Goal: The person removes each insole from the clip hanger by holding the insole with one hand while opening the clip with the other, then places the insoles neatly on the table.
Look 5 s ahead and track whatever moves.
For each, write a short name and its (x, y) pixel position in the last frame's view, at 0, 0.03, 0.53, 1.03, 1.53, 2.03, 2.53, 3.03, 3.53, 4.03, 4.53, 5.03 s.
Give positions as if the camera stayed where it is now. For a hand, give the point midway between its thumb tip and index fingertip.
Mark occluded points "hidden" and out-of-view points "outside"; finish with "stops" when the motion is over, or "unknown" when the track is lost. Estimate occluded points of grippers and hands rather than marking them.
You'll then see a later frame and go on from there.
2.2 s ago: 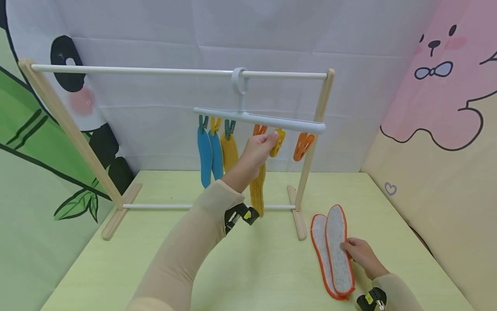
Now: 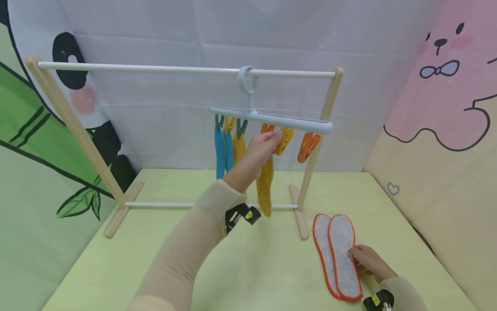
fuzzy yellow insole: (265, 181) (265, 181) (265, 181) (265, 181) (265, 181) (275, 173) (279, 178) (279, 183) (281, 183) stops
left hand: (277, 135) (276, 135) (270, 135) (259, 131) (264, 131) (266, 136) (269, 138) (269, 140) (269, 140) (269, 140) (270, 140) (271, 134)

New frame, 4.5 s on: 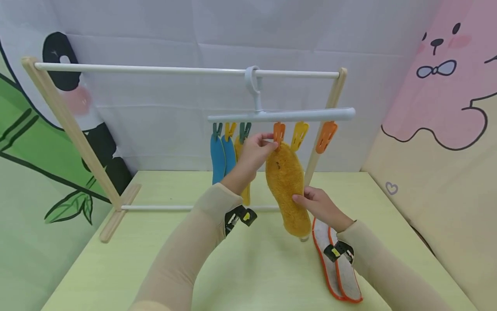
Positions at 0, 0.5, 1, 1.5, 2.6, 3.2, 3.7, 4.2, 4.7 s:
left hand: (271, 141) (271, 135) (275, 133) stops
right hand: (284, 197) (280, 187) (280, 188) (280, 188) (277, 189) (278, 189) (279, 191) (281, 193) (282, 194)

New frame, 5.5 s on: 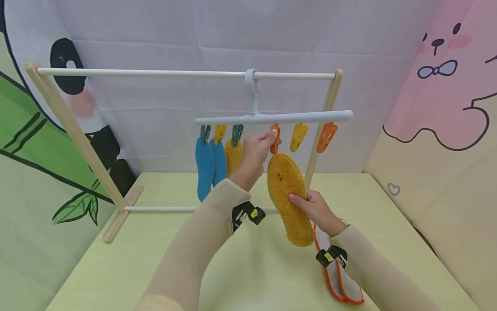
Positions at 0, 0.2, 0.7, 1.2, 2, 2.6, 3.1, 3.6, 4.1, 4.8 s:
fuzzy yellow insole: (289, 199) (290, 198) (291, 198) (290, 200) (298, 203) (303, 208) (307, 209) (312, 211) (313, 211) (327, 214)
right hand: (281, 196) (282, 195) (282, 195) (282, 196) (289, 199) (294, 205) (299, 205) (303, 207) (305, 206) (317, 206)

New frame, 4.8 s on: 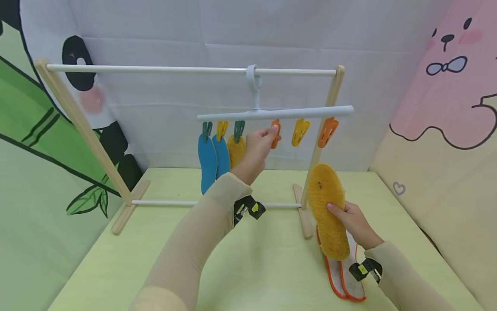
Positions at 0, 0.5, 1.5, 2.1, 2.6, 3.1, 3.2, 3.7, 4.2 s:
fuzzy yellow insole: (328, 211) (332, 215) (340, 223) (343, 226) (346, 229) (347, 230) (347, 231) (349, 235) (352, 240)
right hand: (318, 203) (323, 207) (332, 213) (334, 216) (338, 218) (339, 217) (339, 218) (341, 219) (346, 223)

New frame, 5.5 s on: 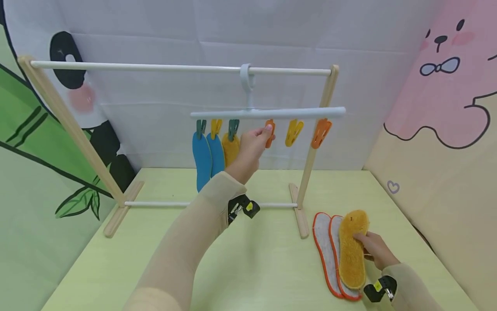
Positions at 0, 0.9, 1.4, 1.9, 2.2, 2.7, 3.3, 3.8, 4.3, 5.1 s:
fuzzy yellow insole: (352, 248) (347, 247) (346, 248) (346, 248) (346, 246) (345, 245) (340, 245) (330, 244) (338, 230) (338, 230)
yellow insole: (231, 151) (231, 151) (231, 151) (231, 151) (231, 151) (231, 151) (250, 172) (244, 179) (247, 181) (251, 187)
pale blue clip hanger: (252, 114) (257, 113) (262, 113) (260, 114) (260, 114) (261, 114) (264, 113) (266, 111) stops
left hand: (266, 129) (270, 128) (268, 128) (238, 124) (236, 125) (239, 127) (241, 130) (239, 132) stops
right hand: (346, 234) (351, 234) (358, 233) (358, 234) (358, 233) (357, 234) (351, 230) (338, 222) (324, 216) (286, 202)

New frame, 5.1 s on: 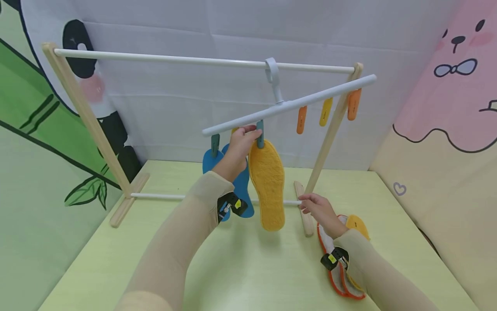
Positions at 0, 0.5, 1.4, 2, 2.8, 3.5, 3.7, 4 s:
yellow insole: (268, 183) (268, 181) (275, 182) (285, 184) stops
right hand: (294, 200) (287, 193) (274, 188) (278, 187) stops

